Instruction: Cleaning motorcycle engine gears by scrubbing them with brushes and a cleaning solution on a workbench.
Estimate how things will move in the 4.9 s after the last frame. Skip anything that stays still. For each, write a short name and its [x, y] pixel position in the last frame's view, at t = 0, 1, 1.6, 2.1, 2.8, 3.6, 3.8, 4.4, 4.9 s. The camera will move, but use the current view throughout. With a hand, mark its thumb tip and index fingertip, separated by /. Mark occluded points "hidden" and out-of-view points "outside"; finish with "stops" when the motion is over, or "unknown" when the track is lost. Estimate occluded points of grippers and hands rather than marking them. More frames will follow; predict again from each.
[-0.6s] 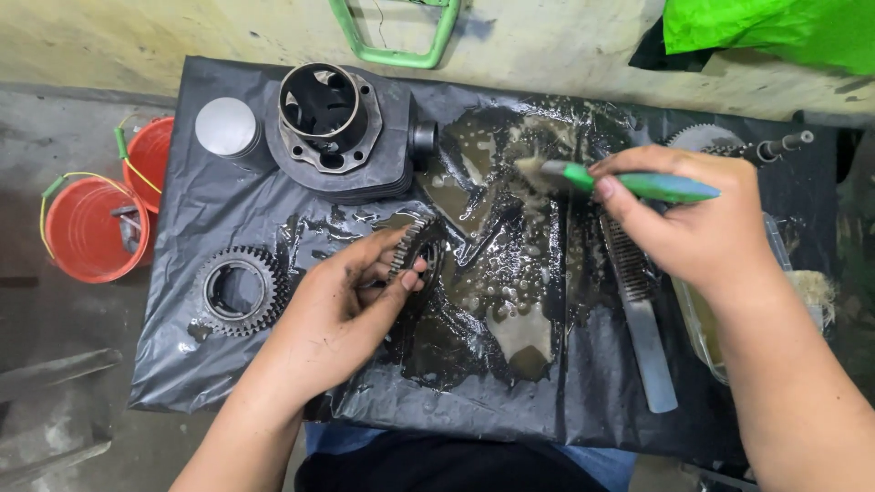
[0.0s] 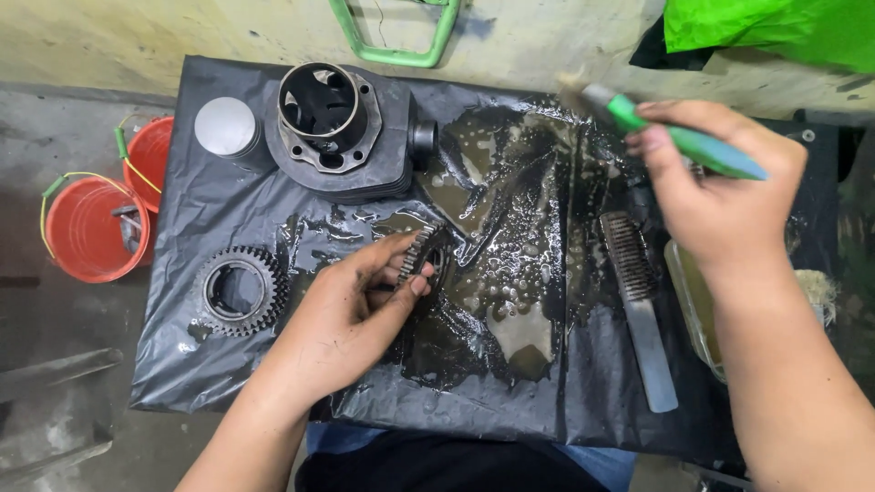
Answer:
small metal gear: [421, 257] [442, 261] [455, 267] [450, 268] [449, 269] [453, 264] [453, 267] [471, 276] [503, 289]
green-handled paintbrush: [656, 130] [755, 107] [661, 190] [660, 187] [679, 112] [670, 126] [709, 149] [824, 257] [815, 278]
left hand: [418, 290]/[424, 238] [443, 295]/[451, 241] [456, 307]/[459, 249] [453, 308]/[459, 246] [450, 309]/[456, 247] [456, 308]/[465, 246] [455, 308]/[461, 244] [471, 312]/[488, 251] [482, 303]/[519, 251]
right hand: [645, 128]/[648, 114] [854, 90]/[755, 97] [669, 227]/[655, 201] [660, 215]/[650, 197] [679, 146]/[675, 109] [670, 146]/[667, 118] [722, 155]/[716, 144] [874, 258]/[840, 252] [864, 268]/[864, 277]

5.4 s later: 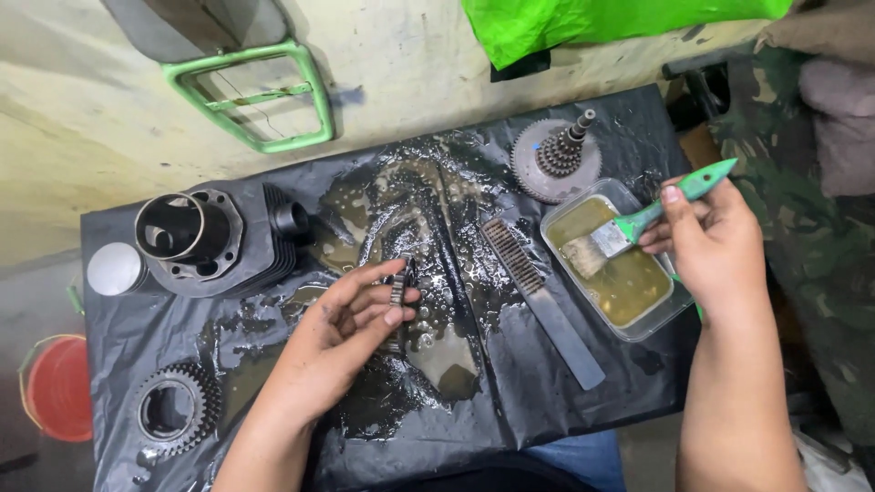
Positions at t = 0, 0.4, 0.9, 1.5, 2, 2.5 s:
right hand: [670, 189]/[668, 192] [688, 182]/[689, 185] [680, 186]/[710, 165] [581, 252]/[596, 233] [600, 236]/[606, 235] [604, 223]/[594, 223]

